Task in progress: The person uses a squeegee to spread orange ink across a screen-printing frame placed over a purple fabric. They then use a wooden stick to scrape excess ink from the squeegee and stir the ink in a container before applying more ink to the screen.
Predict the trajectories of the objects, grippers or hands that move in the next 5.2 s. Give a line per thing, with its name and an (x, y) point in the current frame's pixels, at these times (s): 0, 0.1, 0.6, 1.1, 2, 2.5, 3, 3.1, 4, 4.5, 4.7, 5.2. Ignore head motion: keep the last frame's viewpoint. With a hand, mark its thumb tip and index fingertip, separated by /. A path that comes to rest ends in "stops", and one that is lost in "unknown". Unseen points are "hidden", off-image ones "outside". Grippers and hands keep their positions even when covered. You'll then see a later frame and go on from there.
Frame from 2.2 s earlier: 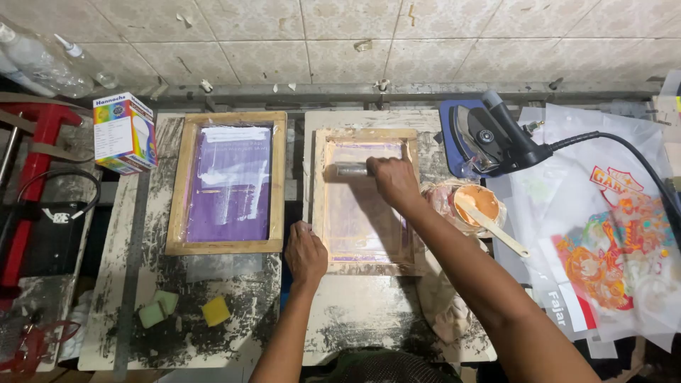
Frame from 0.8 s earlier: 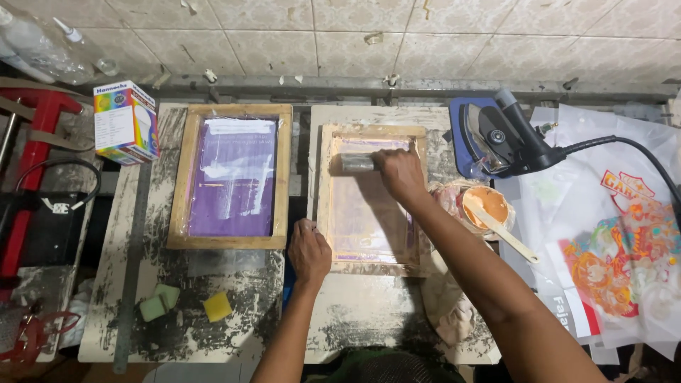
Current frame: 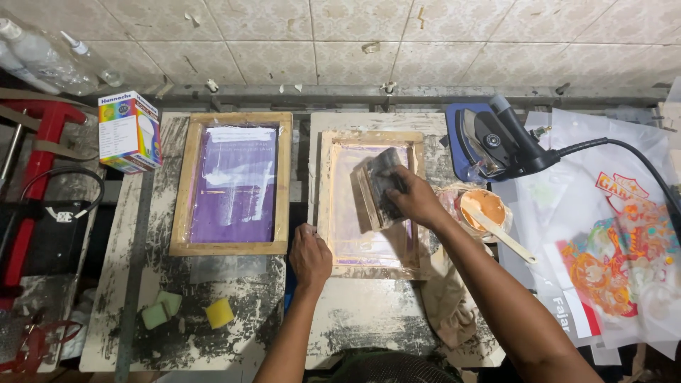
dark wooden-handled squeegee: (382, 189) (388, 181) (386, 167) (383, 170) (376, 167) (372, 186) (373, 167) (373, 167) (374, 177) (372, 209) (371, 178) (371, 166)
left hand: (313, 236)/(315, 231) (313, 236)/(315, 230) (313, 236)/(315, 231) (313, 237)/(316, 231) (316, 216)/(313, 206) stops
right hand: (382, 198)/(381, 181) (389, 180)/(385, 170) (392, 178)/(383, 157) (379, 168)/(389, 161) (378, 176)/(373, 173) (366, 195)/(359, 182) (373, 173)/(364, 169) (369, 177)/(365, 174) (369, 187)/(367, 186) (373, 215)/(373, 214) (362, 185)/(357, 177) (368, 175)/(366, 172)

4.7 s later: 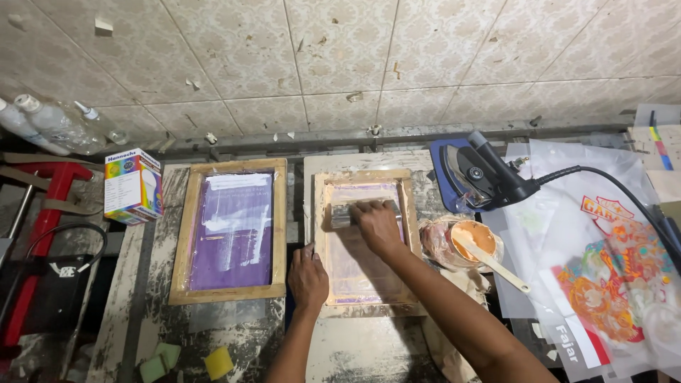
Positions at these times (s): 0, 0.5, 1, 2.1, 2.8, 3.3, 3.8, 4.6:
dark wooden-handled squeegee: (365, 214) (364, 202) (368, 236) (368, 255) (367, 207) (369, 255) (367, 237) (369, 259)
right hand: (357, 221)/(352, 214) (363, 211)/(361, 208) (371, 247)/(369, 241) (371, 267)/(371, 262) (365, 217)/(364, 214) (372, 263)/(371, 259) (361, 246)/(358, 243) (372, 266)/(374, 262)

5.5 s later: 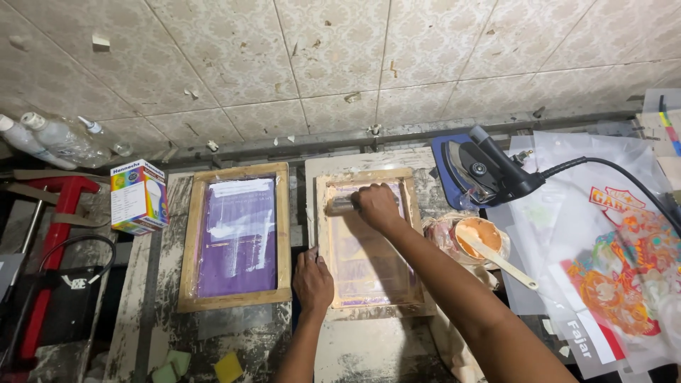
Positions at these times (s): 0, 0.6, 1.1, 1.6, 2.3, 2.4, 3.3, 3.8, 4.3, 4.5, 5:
dark wooden-handled squeegee: (365, 202) (371, 228) (369, 226) (367, 245) (370, 241) (367, 225) (369, 215) (366, 201) (371, 258) (371, 235) (370, 230)
right hand: (363, 213)/(364, 207) (367, 239)/(369, 239) (366, 237)/(366, 235) (369, 246)/(371, 248) (369, 246)/(371, 245) (368, 237)/(372, 231) (365, 224)/(365, 224) (364, 208)/(365, 208) (372, 268)/(372, 263) (375, 247)/(374, 241) (370, 236)/(369, 236)

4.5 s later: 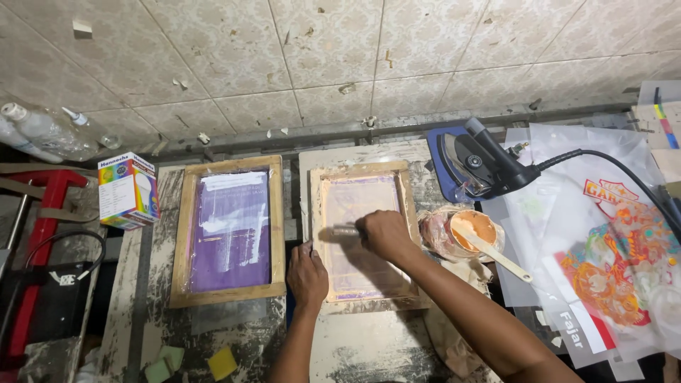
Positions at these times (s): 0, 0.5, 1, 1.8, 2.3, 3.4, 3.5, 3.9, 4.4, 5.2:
dark wooden-handled squeegee: (366, 230) (365, 225) (365, 236) (366, 230) (362, 210) (361, 217) (361, 202) (366, 238) (361, 221) (369, 250)
right hand: (370, 242)/(369, 236) (365, 231)/(364, 231) (362, 234)/(363, 238) (359, 241)/(360, 240) (362, 212)/(362, 216) (361, 232)/(357, 225) (358, 211)/(357, 209) (368, 237)/(362, 239) (352, 229)/(352, 226) (371, 253)/(372, 253)

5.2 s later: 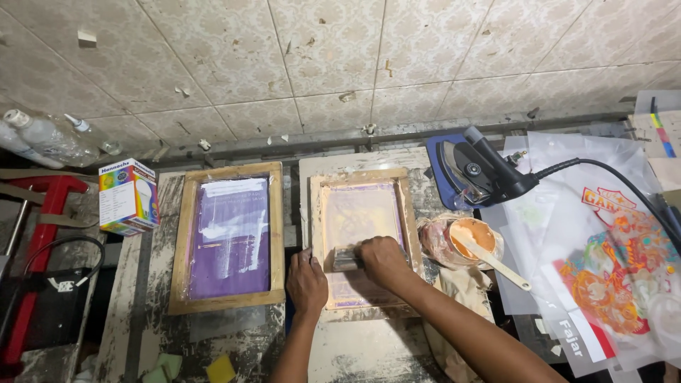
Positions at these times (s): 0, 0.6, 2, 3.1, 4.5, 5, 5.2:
dark wooden-handled squeegee: (367, 256) (366, 243) (362, 216) (365, 243) (362, 216) (363, 253) (368, 251)
right hand: (369, 260)/(370, 260) (364, 250)/(367, 251) (360, 215)/(358, 220) (368, 254)/(368, 248) (364, 223)/(366, 224) (369, 260)/(369, 259) (372, 261)/(374, 255)

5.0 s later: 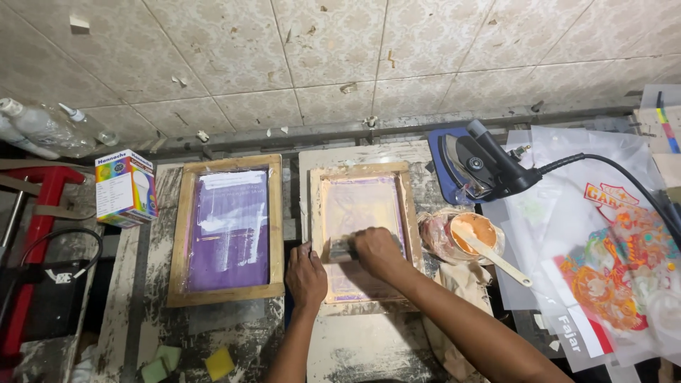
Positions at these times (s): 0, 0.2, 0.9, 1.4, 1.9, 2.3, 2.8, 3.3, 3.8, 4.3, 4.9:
dark wooden-handled squeegee: (363, 247) (368, 246) (363, 194) (366, 256) (366, 237) (362, 200) (365, 243) (368, 232) (364, 230) (373, 230) (392, 239)
left hand: (310, 253)/(311, 244) (310, 253)/(311, 245) (310, 254)/(311, 245) (309, 253)/(310, 244) (311, 253)/(311, 244) (309, 253)/(310, 245) (310, 253)/(311, 245) (309, 252)/(311, 243) (309, 255)/(311, 246) (309, 253)/(311, 246) (376, 291)/(384, 298)
right hand: (370, 254)/(369, 253) (372, 255)/(374, 249) (363, 205)/(363, 202) (372, 259)/(375, 259) (360, 245)/(363, 246) (364, 206)/(364, 207) (369, 253)/(370, 246) (369, 244)/(371, 238) (366, 236)/(365, 236) (370, 240)/(379, 230) (403, 241)/(400, 238)

